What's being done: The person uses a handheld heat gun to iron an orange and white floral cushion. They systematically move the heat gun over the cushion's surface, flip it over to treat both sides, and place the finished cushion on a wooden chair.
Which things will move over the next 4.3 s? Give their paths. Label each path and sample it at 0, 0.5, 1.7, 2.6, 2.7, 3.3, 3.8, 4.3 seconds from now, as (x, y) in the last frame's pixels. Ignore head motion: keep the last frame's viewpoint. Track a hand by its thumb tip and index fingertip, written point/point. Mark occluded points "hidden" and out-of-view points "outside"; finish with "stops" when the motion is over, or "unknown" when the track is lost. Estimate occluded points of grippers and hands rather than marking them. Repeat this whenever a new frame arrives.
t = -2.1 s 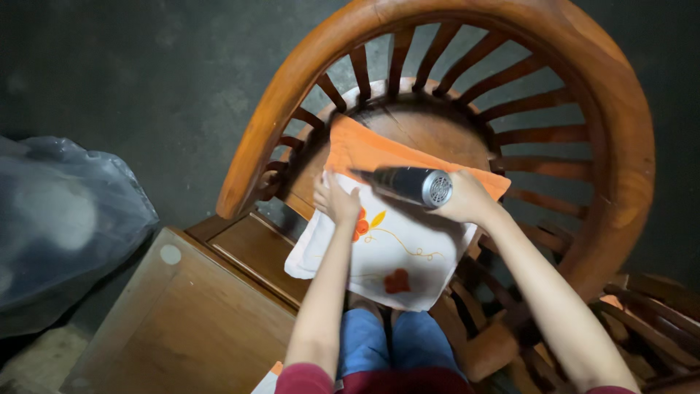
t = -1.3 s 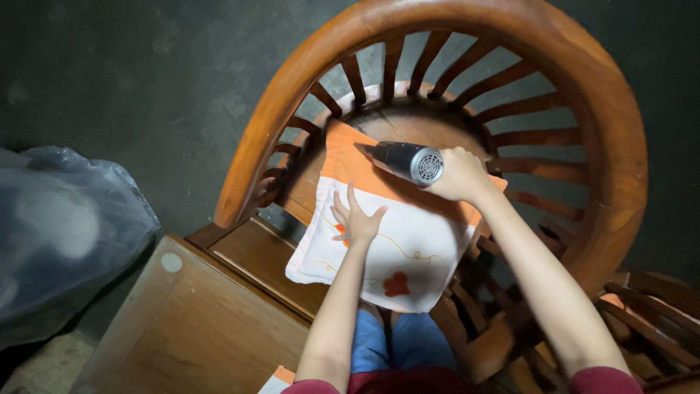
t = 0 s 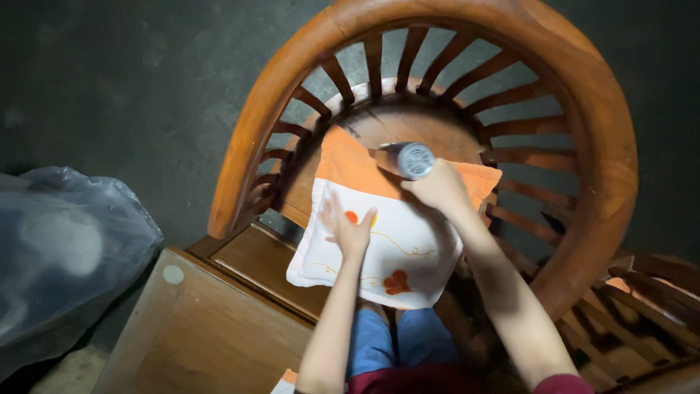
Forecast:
orange and white floral cushion: (386, 222) (379, 207) (383, 207) (391, 210) stops
black and silver handheld heat gun: (404, 159) (504, 208) (446, 240) (433, 227) (435, 223) (431, 237) (415, 246) (423, 255)
left hand: (376, 215)/(333, 196) (330, 216)/(302, 226) (388, 207)/(400, 173) (378, 231)/(398, 176) (376, 228)/(398, 174) (374, 229)/(394, 172) stops
right hand: (403, 183)/(414, 170) (494, 239)/(500, 227) (432, 269)/(451, 272) (422, 252)/(438, 252) (417, 250)/(437, 252) (420, 264)/(429, 263) (410, 275)/(430, 266) (414, 280)/(427, 278)

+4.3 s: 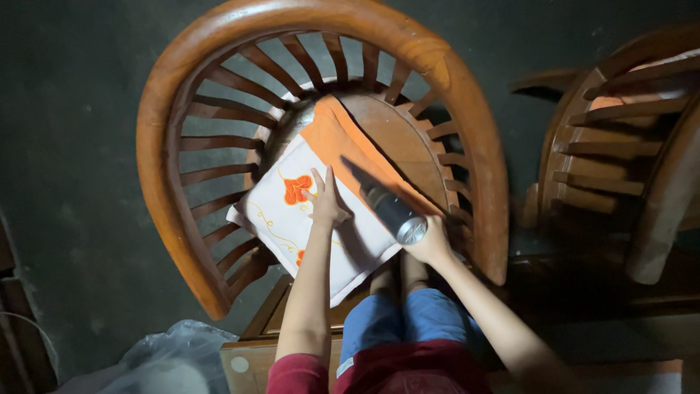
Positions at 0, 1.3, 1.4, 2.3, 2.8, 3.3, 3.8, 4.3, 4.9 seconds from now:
black and silver handheld heat gun: (390, 210) (395, 203) (397, 200) (417, 210) (410, 214) (407, 209) (417, 216) (412, 231) (410, 239)
left hand: (350, 220)/(329, 166) (350, 220)/(328, 167) (350, 219)/(328, 165) (347, 220)/(329, 166) (346, 221)/(329, 167) (343, 218)/(330, 168) (354, 216)/(348, 189) (351, 223)/(357, 187) (353, 223)/(360, 187)
right hand: (397, 235)/(410, 225) (403, 228)/(414, 221) (403, 231)/(416, 222) (417, 242)/(441, 230) (412, 242)/(428, 233) (410, 234)/(424, 227) (419, 240)/(431, 232) (414, 253)/(425, 240) (417, 262)/(425, 249)

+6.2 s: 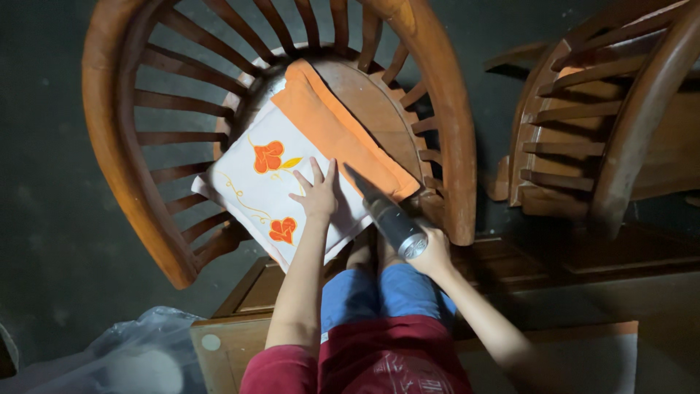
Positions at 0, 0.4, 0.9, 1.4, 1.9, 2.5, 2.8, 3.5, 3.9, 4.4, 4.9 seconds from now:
orange and white floral cushion: (299, 167) (299, 167) (299, 167) (299, 167) (302, 169) (301, 160) (303, 157) (297, 151) (289, 157) stops
black and silver handheld heat gun: (393, 221) (398, 211) (399, 209) (410, 218) (417, 215) (430, 179) (434, 160) (405, 162) (388, 169) (400, 148) (399, 164)
left hand: (326, 198)/(333, 160) (325, 198)/(334, 161) (328, 195)/(334, 160) (334, 193)/(318, 170) (347, 203)/(370, 197) (340, 182)/(357, 174) (339, 180)/(357, 170) (329, 177)/(349, 163) (329, 171)/(347, 157) (324, 164)/(345, 150) (324, 161)/(347, 149)
right hand: (395, 242)/(405, 228) (401, 234)/(411, 223) (400, 234)/(414, 225) (408, 245)/(426, 234) (415, 244)/(433, 238) (429, 215)/(447, 202) (441, 194)/(460, 174) (423, 197)/(435, 174) (403, 202)/(416, 179) (411, 186)/(428, 160) (415, 202)/(427, 174)

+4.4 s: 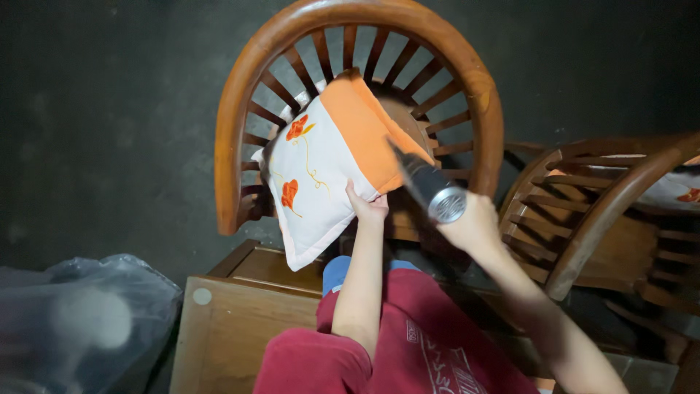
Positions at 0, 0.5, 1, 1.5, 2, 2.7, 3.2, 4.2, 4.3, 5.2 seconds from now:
orange and white floral cushion: (331, 164) (333, 164) (331, 166) (331, 165) (327, 163) (321, 166) (316, 166) (319, 163) (318, 163) (356, 157)
black and silver handheld heat gun: (430, 186) (427, 197) (431, 195) (424, 200) (427, 205) (425, 208) (413, 199) (422, 170) (435, 163) (436, 182)
left hand: (348, 179)/(365, 174) (348, 177)/(366, 174) (346, 175)/(364, 172) (343, 167)/(363, 168) (336, 160)/(355, 158) (328, 153)/(347, 151) (326, 151)/(344, 151) (329, 154)/(344, 151) (329, 155)/(344, 150) (320, 129)/(321, 141)
right hand: (431, 215)/(446, 201) (431, 227)/(443, 210) (433, 222)/(444, 205) (427, 230)/(437, 208) (428, 237)/(443, 213) (432, 234)/(440, 218) (422, 226)/(431, 213) (424, 199)/(435, 182) (430, 194)/(445, 183) (431, 206)/(437, 201)

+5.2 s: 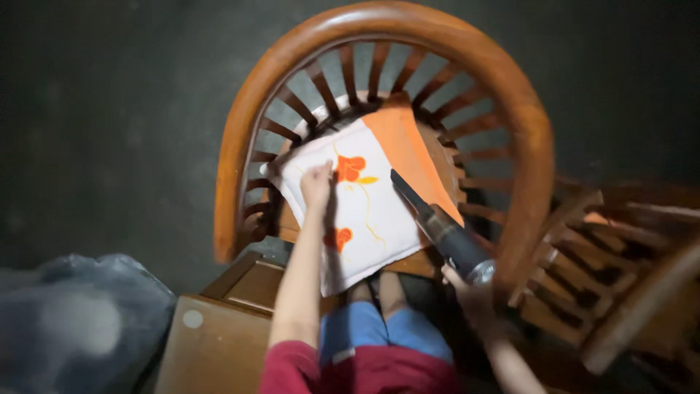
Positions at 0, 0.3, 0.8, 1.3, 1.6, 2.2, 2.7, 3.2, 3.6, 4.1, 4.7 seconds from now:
orange and white floral cushion: (366, 195) (362, 192) (345, 201) (300, 184) (304, 189) (309, 185) (321, 185) (324, 184) (326, 189) stops
black and silver handheld heat gun: (452, 241) (434, 206) (439, 191) (406, 237) (371, 228) (375, 225) (378, 220) (384, 220) (396, 213) (397, 220) (384, 245)
left hand: (329, 163)/(329, 174) (331, 133)/(322, 129) (331, 163)/(328, 162) (277, 156)/(272, 145) (275, 163)/(279, 168) (275, 165)/(279, 173) (279, 165)/(282, 173) (276, 167)/(279, 176) (277, 170)/(278, 174) (276, 174)/(275, 178) (275, 172)/(272, 177)
right hand: (444, 267)/(451, 263) (426, 231)/(431, 226) (433, 219)/(434, 210) (409, 276)/(417, 257) (378, 271)/(386, 252) (384, 256)/(391, 231) (397, 247)/(397, 219) (399, 249)/(398, 221) (409, 243)/(410, 212) (412, 246)/(412, 216) (406, 265)/(400, 237)

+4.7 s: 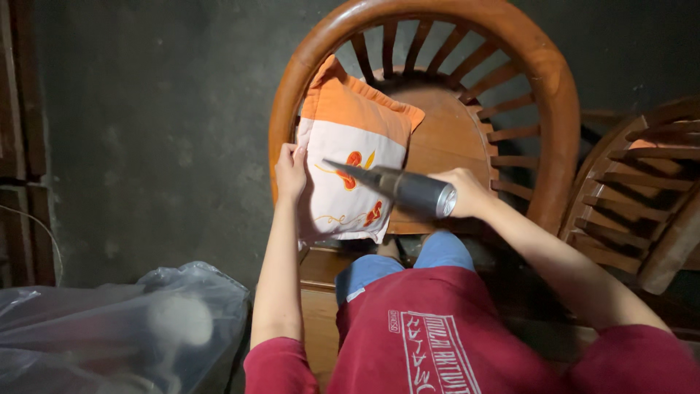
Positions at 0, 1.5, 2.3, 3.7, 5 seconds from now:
orange and white floral cushion: (352, 155) (368, 150) stops
black and silver handheld heat gun: (408, 189) (374, 134) (372, 144) (385, 172) (409, 177)
left hand: (300, 147)/(299, 152) (376, 189)/(348, 150) (376, 190)/(348, 150) (367, 190)/(344, 150) (371, 193)/(344, 150)
right hand: (431, 204)/(421, 180) (379, 158)/(392, 142) (374, 170)/(387, 148) (394, 193)/(402, 177) (412, 199)/(421, 174)

